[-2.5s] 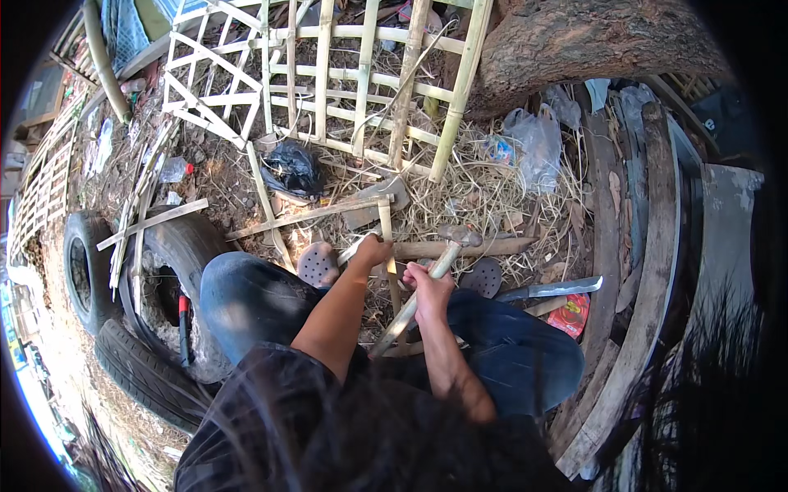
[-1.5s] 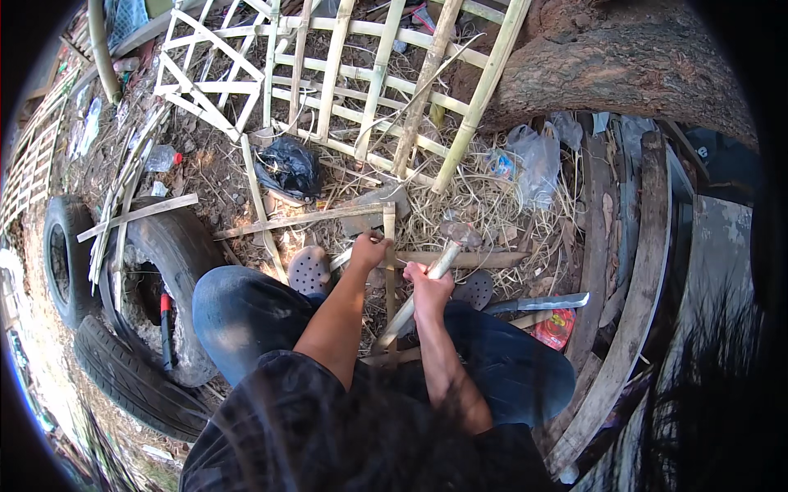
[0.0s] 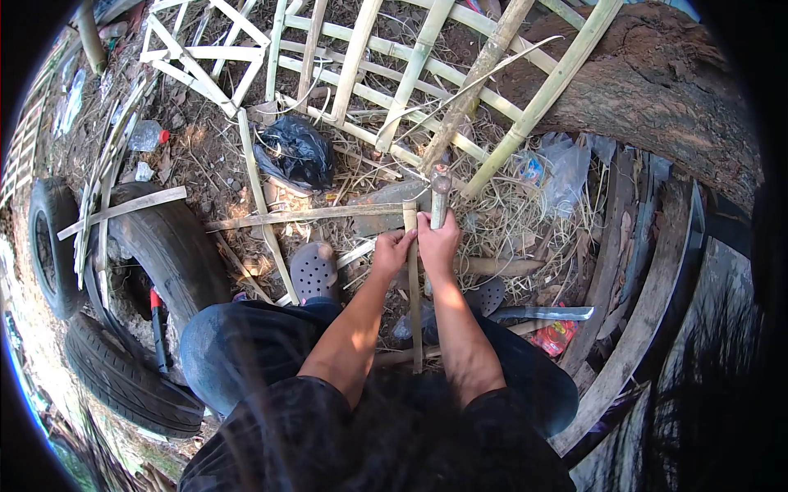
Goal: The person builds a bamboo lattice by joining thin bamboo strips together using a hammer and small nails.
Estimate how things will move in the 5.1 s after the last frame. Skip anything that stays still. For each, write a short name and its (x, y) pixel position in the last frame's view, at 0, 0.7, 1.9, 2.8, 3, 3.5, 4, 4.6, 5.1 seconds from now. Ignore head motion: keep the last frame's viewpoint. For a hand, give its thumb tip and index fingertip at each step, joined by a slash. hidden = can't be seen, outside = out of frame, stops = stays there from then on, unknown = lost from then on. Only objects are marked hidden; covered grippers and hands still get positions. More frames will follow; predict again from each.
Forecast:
hammer with bamboo handle: (438, 214) (440, 215) (448, 222) (446, 247) (445, 247) (441, 242) (446, 244) (442, 250) (443, 225)
longer pale bamboo strip: (308, 214) (308, 214) (308, 214) (313, 213) (314, 213) (319, 217) stops
left hand: (414, 231)/(414, 242) (417, 236)/(420, 246) (424, 240)/(422, 244) (389, 216)/(388, 198) (394, 216)/(393, 201) (402, 224)/(399, 208) (400, 221)/(397, 206) (404, 228)/(400, 214) (415, 223)/(411, 213)
right hand: (421, 213)/(431, 215) (426, 217)/(437, 218) (434, 224)/(443, 223) (425, 243)/(436, 237) (426, 240)/(438, 235) (423, 234)/(435, 231) (425, 237)/(437, 234) (425, 231)/(437, 235) (419, 216)/(429, 221)

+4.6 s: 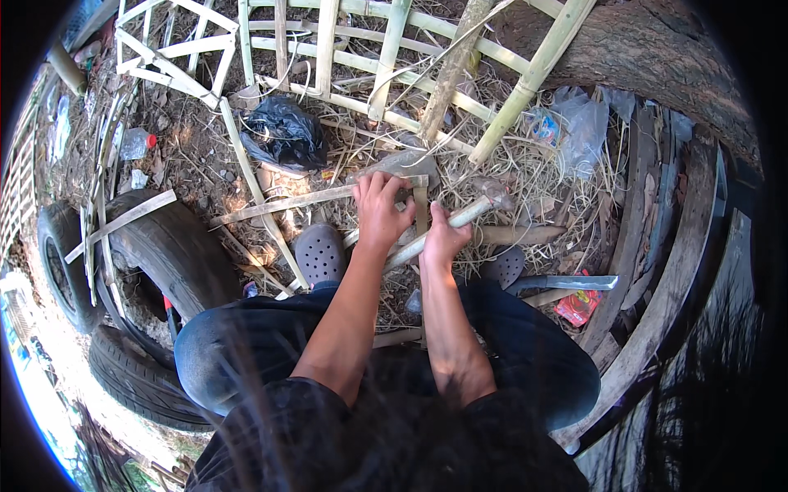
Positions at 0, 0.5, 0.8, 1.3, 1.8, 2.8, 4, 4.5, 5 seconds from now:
hammer with bamboo handle: (453, 221) (452, 195) (453, 199) (453, 200) (453, 199) (459, 217) (452, 232) stops
left hand: (410, 201)/(403, 186) (421, 195)/(414, 184) (420, 194)/(413, 182) (419, 197)/(414, 181) (423, 194)/(416, 184) (421, 192)/(417, 191) (422, 192)/(416, 191) (424, 191)/(419, 190) (425, 191)/(422, 189)
right hand: (433, 202)/(447, 205) (425, 187)/(436, 191) (427, 190)/(440, 193) (429, 191)/(440, 195) (430, 190)/(442, 194) (443, 212)/(452, 210) (442, 237)/(450, 233) stops

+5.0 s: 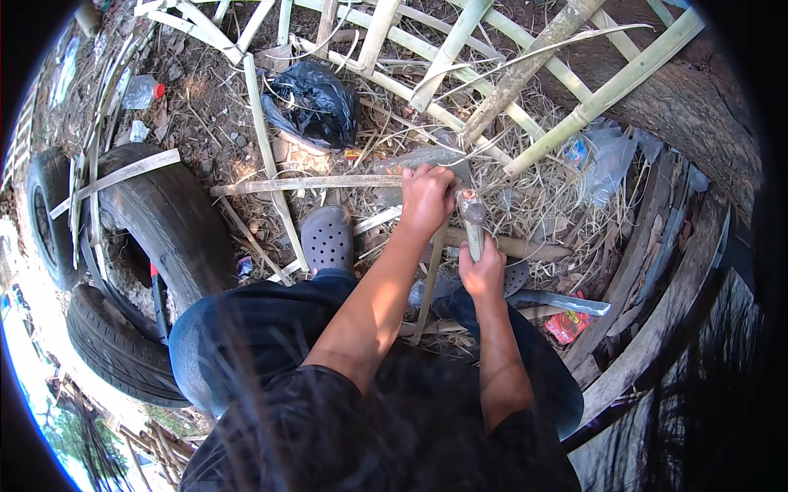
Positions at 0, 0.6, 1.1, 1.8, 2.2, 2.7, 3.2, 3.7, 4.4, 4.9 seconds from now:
hammer with bamboo handle: (475, 239) (478, 236) (481, 239) (487, 248) (491, 248) (471, 247) (480, 241) (478, 237) (478, 238) (484, 247)

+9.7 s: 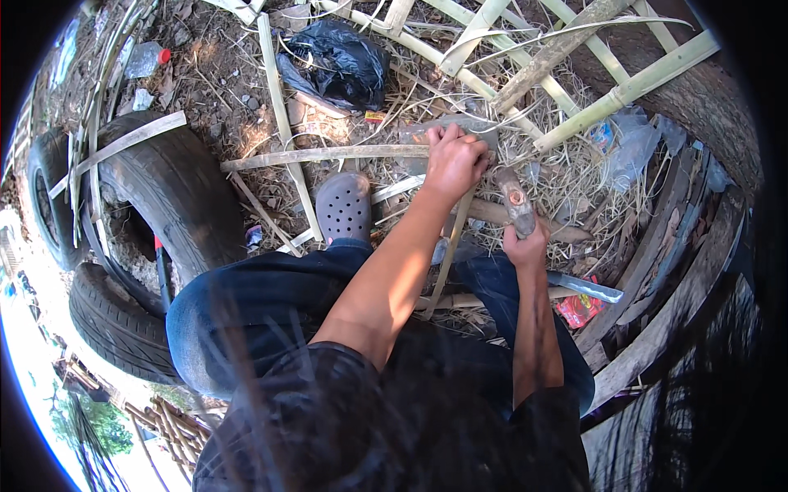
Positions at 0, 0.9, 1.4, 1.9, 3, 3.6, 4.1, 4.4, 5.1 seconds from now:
hammer with bamboo handle: (523, 226) (523, 216) (519, 214) (513, 211) (486, 196) (480, 190) (492, 194) stops
shorter yellowish bamboo strip: (456, 237) (457, 240) (452, 236) (454, 236) (452, 238) (453, 228) (468, 233) (467, 229) (469, 226)
longer pale bamboo strip: (357, 151) (364, 147) (358, 149) (360, 148) (345, 143) (359, 149) (374, 144) (370, 143) (363, 147)
left hand: (484, 161)/(480, 155) (435, 148)/(402, 126) (412, 151)/(367, 147) (419, 150)/(369, 150) (409, 149)/(361, 142) (411, 151)/(374, 151) (427, 148)/(387, 144) (422, 146)/(387, 143) (423, 147)/(376, 151)
right hand: (510, 218)/(519, 202) (515, 223)/(518, 218) (512, 224)/(514, 218) (506, 222)/(508, 216) (466, 201)/(483, 203) (461, 189)/(466, 188) (474, 193)/(478, 191) stops

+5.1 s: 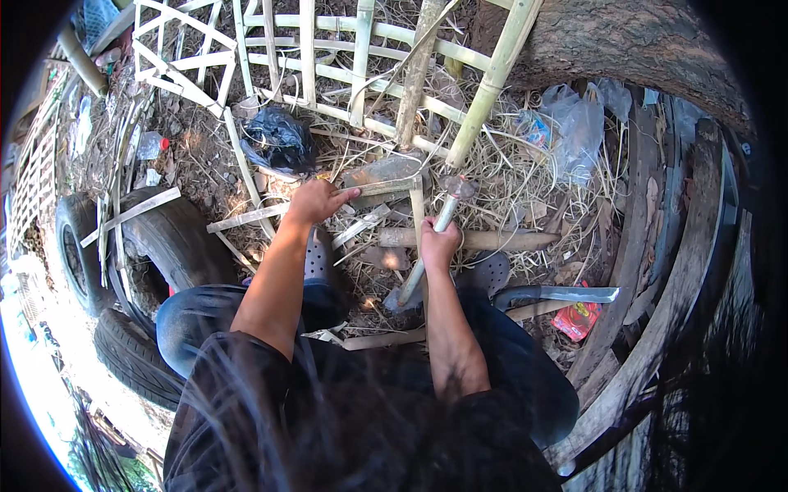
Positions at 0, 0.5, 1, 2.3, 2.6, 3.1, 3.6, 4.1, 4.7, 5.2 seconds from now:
hammer with bamboo handle: (443, 219) (444, 226) (444, 232) (450, 233) (452, 234) (447, 226) (447, 230) stops
right hand: (425, 222)/(429, 220) (431, 225)/(438, 225) (433, 232)/(439, 230) (442, 235)/(447, 226) stops

